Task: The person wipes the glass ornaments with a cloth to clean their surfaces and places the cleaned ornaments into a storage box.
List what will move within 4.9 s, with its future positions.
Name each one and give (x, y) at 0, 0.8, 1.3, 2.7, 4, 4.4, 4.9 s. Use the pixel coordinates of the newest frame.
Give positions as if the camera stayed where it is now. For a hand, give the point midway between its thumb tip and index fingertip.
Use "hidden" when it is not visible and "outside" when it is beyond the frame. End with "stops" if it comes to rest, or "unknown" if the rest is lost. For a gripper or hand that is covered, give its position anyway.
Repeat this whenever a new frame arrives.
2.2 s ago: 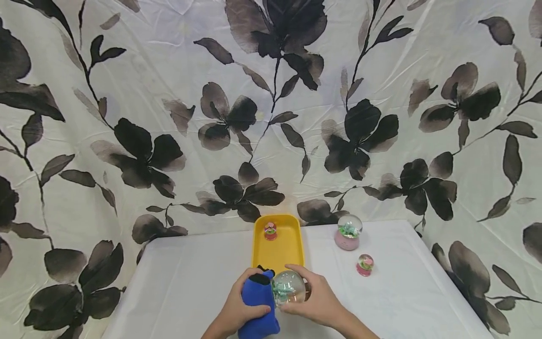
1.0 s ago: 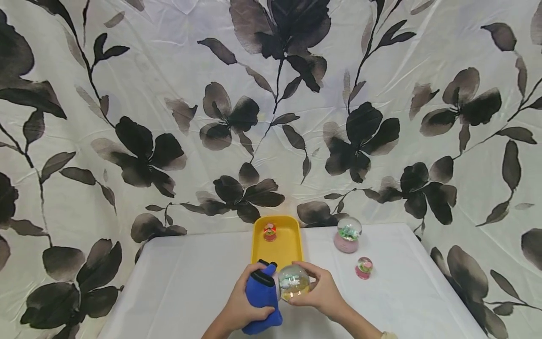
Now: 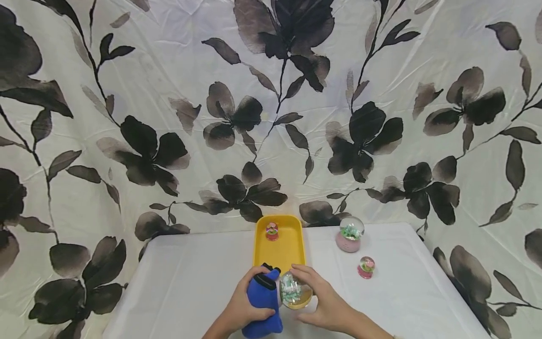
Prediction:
blue cleaning cloth: (263, 300) (269, 299) (266, 299) (267, 305) (270, 307) stops
large snow globe with pale pink base: (293, 288) (298, 291) (296, 291) (292, 250) (285, 233) stops
left hand: (266, 285) (269, 286) (268, 286) (265, 289) (270, 296) stops
right hand: (284, 289) (285, 286) (287, 286) (286, 236) (276, 220) stops

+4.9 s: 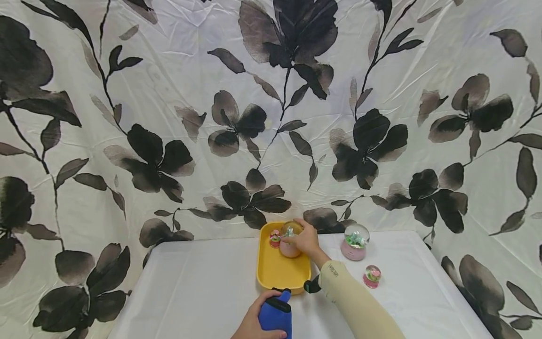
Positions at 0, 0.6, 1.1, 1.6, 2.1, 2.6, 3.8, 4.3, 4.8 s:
blue cleaning cloth: (275, 316) (275, 315) (275, 315) (276, 318) (277, 321) (280, 320) (287, 320) (285, 320) (280, 318)
small snow globe with bright pink base: (372, 276) (372, 276) (372, 276) (372, 276) (372, 276) (372, 276) (372, 277) (375, 272) (365, 266)
left hand: (275, 306) (274, 306) (274, 305) (275, 308) (276, 310) (279, 312) (286, 311) (285, 311) (278, 307)
right hand: (281, 227) (280, 228) (287, 219) (319, 222) (357, 246) (368, 265) (362, 275) (362, 270) (351, 264)

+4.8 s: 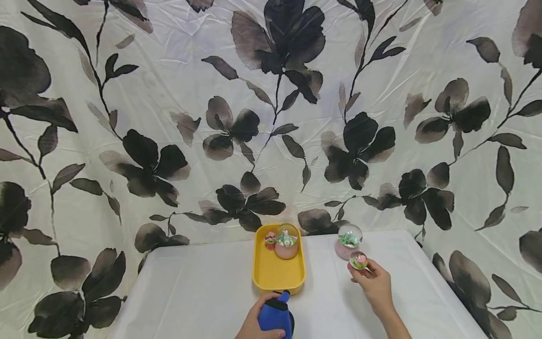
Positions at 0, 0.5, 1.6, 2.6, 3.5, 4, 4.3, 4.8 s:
blue cleaning cloth: (276, 317) (276, 314) (278, 306) stops
small snow globe with bright pink base: (357, 264) (330, 276) (292, 290) (290, 287) (286, 291) (286, 291) (288, 290) (291, 291)
left hand: (274, 307) (273, 298) (278, 281) (276, 280) (273, 281) (271, 282) (274, 284) (277, 284)
right hand: (345, 263) (323, 276) (284, 290) stops

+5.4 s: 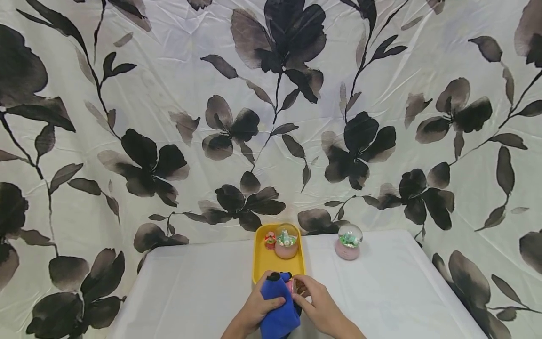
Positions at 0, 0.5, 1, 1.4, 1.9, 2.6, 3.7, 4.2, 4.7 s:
small snow globe with bright pink base: (290, 287) (291, 290) (289, 294) (289, 296) (289, 294) (286, 294) (298, 290) (305, 283) (304, 289)
left hand: (276, 281) (278, 288) (276, 290) (275, 293) (275, 294) (273, 294) (272, 287) stops
right hand: (283, 284) (283, 286) (281, 291) (280, 296) (279, 292) (278, 293) (288, 282) (292, 276) (291, 283)

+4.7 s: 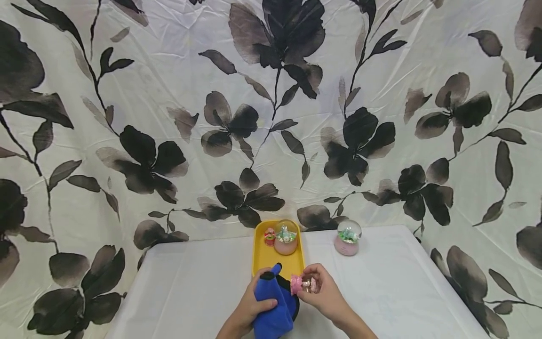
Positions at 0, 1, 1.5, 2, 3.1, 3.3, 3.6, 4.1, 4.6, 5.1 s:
small snow globe with bright pink base: (303, 284) (292, 288) (289, 288) (290, 286) (289, 289) (289, 290) (291, 290) (290, 291) (292, 286) (292, 285)
right hand: (291, 279) (276, 282) (277, 281) (279, 280) (280, 288) (280, 288) (282, 286) (280, 287) (282, 283) (282, 282)

